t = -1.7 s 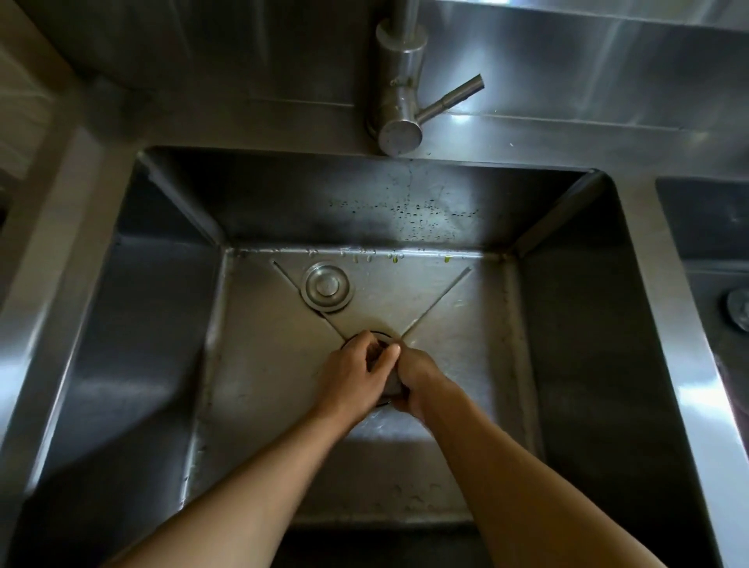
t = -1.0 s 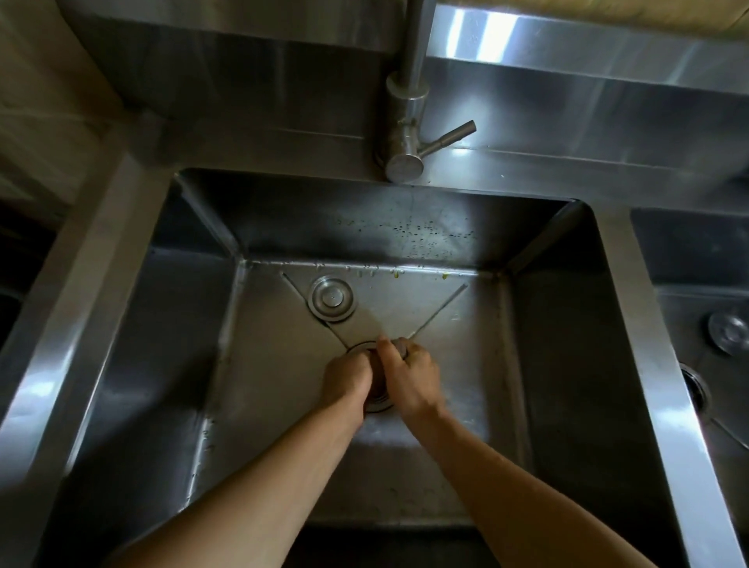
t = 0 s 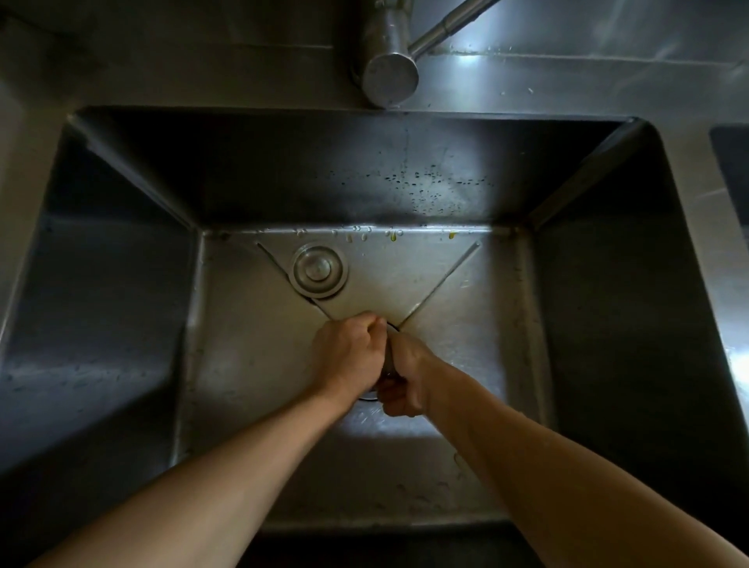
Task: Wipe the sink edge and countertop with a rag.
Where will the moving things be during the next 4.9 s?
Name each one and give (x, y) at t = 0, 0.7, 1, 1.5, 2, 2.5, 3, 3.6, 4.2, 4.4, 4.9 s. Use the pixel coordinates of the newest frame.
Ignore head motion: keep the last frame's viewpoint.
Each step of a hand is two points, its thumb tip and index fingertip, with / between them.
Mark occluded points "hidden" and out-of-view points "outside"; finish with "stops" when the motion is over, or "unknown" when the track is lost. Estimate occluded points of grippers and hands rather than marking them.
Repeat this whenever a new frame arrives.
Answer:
gray-brown rag: (387, 363) (388, 366) (384, 356) (381, 372) (432, 395) (528, 450) hidden hidden hidden hidden hidden
left hand: (382, 310)/(381, 343) (387, 316)/(379, 341) (358, 316)/(360, 336) (362, 358)/(357, 363) (413, 415)/(447, 386) (479, 397)/(511, 436) unknown
right hand: (371, 339)/(375, 368) (375, 343)/(384, 363) (380, 322)/(368, 349) (397, 351)/(388, 352) (465, 361)/(481, 353) (665, 323)/(684, 340) unknown

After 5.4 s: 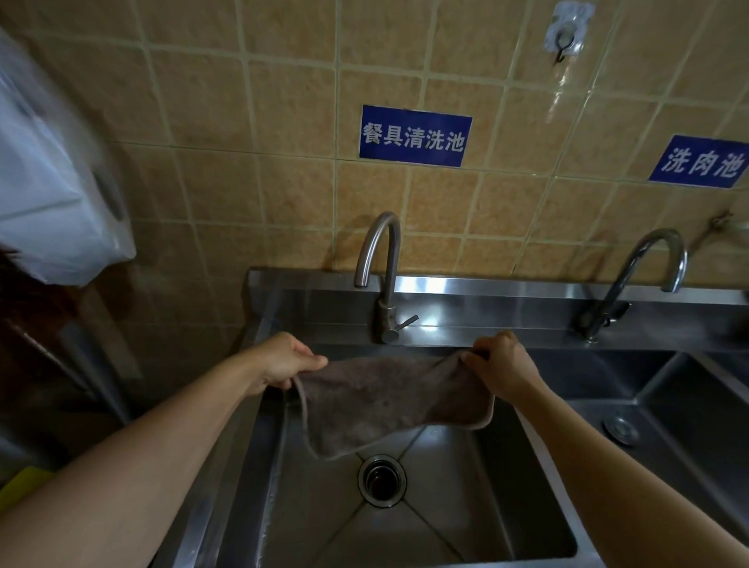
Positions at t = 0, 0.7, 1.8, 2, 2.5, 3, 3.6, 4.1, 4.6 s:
gray-brown rag: (390, 398) (384, 394) (429, 329) (427, 329) (491, 329) (433, 333) (505, 333) (425, 340) (414, 280)
left hand: (328, 363)/(322, 372) (384, 341)/(403, 366) (380, 350)/(375, 329) (373, 352)/(367, 329) (373, 352)/(370, 335) stops
right hand: (462, 352)/(464, 359) (408, 367)/(392, 355) (404, 339)/(402, 328) (398, 339)/(395, 321) (470, 333)/(475, 322) (402, 337)/(396, 332) (488, 329)/(502, 325) (397, 343)/(394, 331) (411, 289)/(410, 274)

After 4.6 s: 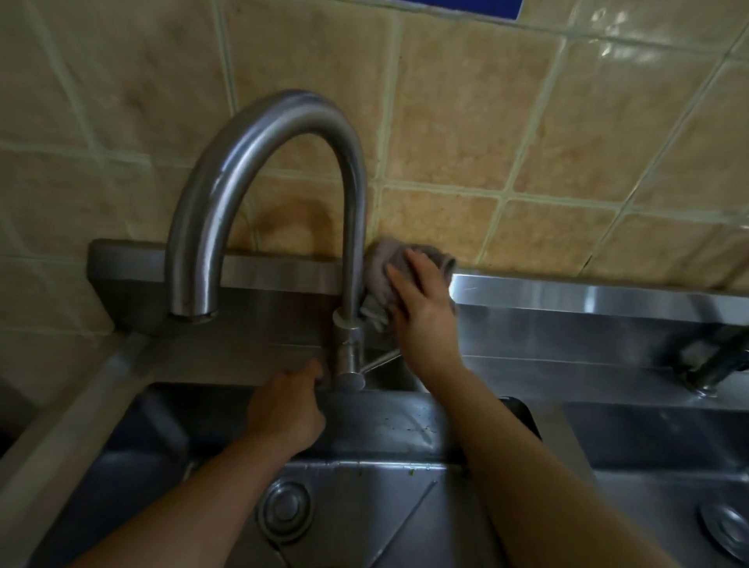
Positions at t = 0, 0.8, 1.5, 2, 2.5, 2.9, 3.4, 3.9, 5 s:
gray-brown rag: (400, 276) (416, 291) (437, 369) (445, 372) (341, 472) (248, 399) (282, 357) (125, 342) (106, 347)
left hand: (316, 405)/(324, 376) (315, 402)/(322, 369) (317, 415)/(318, 375) (322, 423)/(325, 374) (199, 459)/(203, 387) (72, 440)/(107, 380) (82, 399)/(109, 359) (22, 393)/(45, 351) outside
right hand: (394, 293)/(394, 264) (383, 322)/(388, 274) (434, 382)/(426, 351) (440, 395)/(436, 355) (342, 474)/(312, 441) (255, 392)/(253, 371) (272, 361)/(302, 348) (73, 362)/(125, 335) (102, 364)/(109, 354)

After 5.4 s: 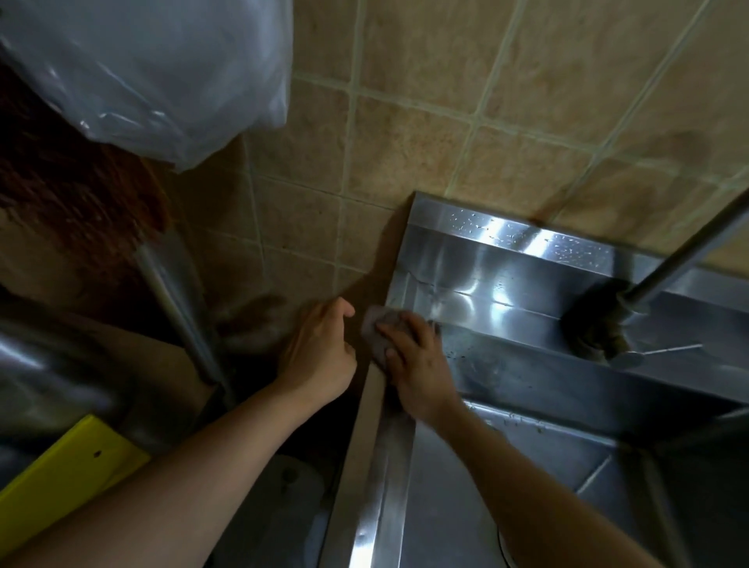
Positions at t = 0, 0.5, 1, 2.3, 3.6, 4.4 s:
gray-brown rag: (389, 331) (453, 304) (530, 319) (579, 260) (459, 274) (481, 307)
left hand: (342, 335)/(350, 301) (400, 321)/(399, 296) (392, 326)/(402, 301) (399, 325)/(406, 300) (399, 317)/(393, 290) (399, 315)/(398, 291)
right hand: (387, 346)/(379, 329) (447, 320)/(437, 305) (546, 330)/(541, 313) (532, 268)/(573, 239) (452, 302)/(430, 277) (499, 322)/(482, 297)

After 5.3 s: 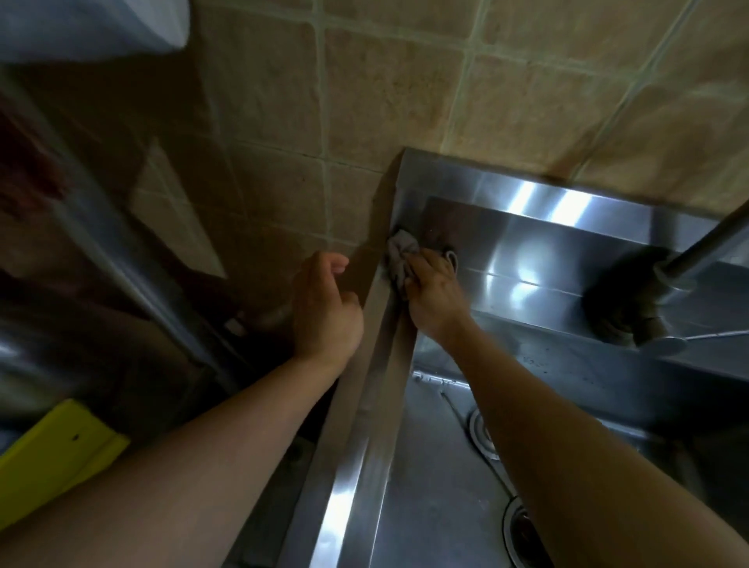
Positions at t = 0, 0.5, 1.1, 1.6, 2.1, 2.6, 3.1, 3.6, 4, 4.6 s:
gray-brown rag: (410, 260) (383, 292) (349, 409) outside outside outside outside (416, 337) (407, 375) (404, 390)
left hand: (341, 295)/(344, 261) (294, 373)/(304, 337) (300, 550)/(269, 475) outside outside outside (350, 509)/(351, 443) (377, 368)/(386, 334) stops
right hand: (405, 270)/(404, 250) (372, 313)/(371, 288) (330, 447)/(333, 394) outside outside outside outside/(475, 547) (407, 355)/(399, 320) (403, 386)/(395, 371) (393, 397)/(394, 365)

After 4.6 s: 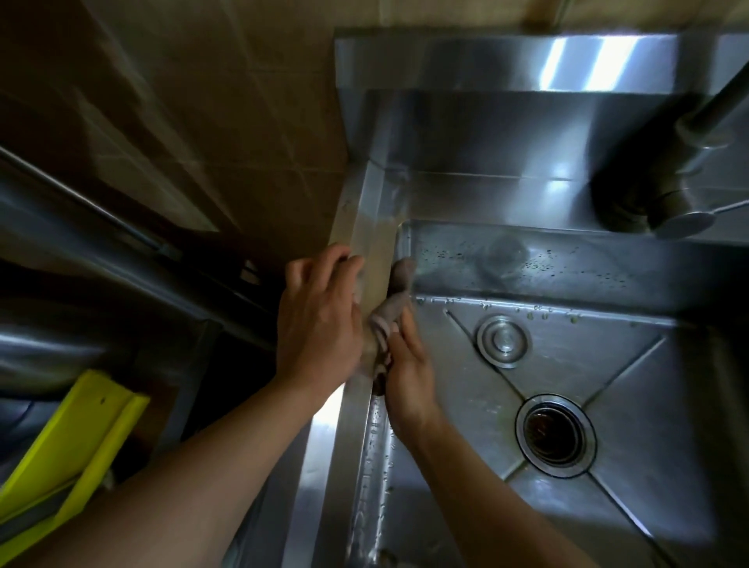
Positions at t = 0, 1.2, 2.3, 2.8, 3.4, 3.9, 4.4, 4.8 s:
gray-brown rag: (389, 319) (390, 376) (381, 418) (377, 457) (361, 532) (375, 501) outside outside
left hand: (348, 302)/(359, 262) (347, 299)/(355, 265) (340, 392)/(347, 350) (339, 395)/(350, 354) (313, 462)/(328, 410) (312, 506)/(322, 439) stops
right hand: (376, 327)/(377, 295) (382, 366)/(377, 361) (374, 407)/(381, 398) (377, 445)/(373, 420) (364, 515)/(340, 480) (368, 462)/(350, 483) (370, 521)/(353, 548) (370, 515)/(356, 540)

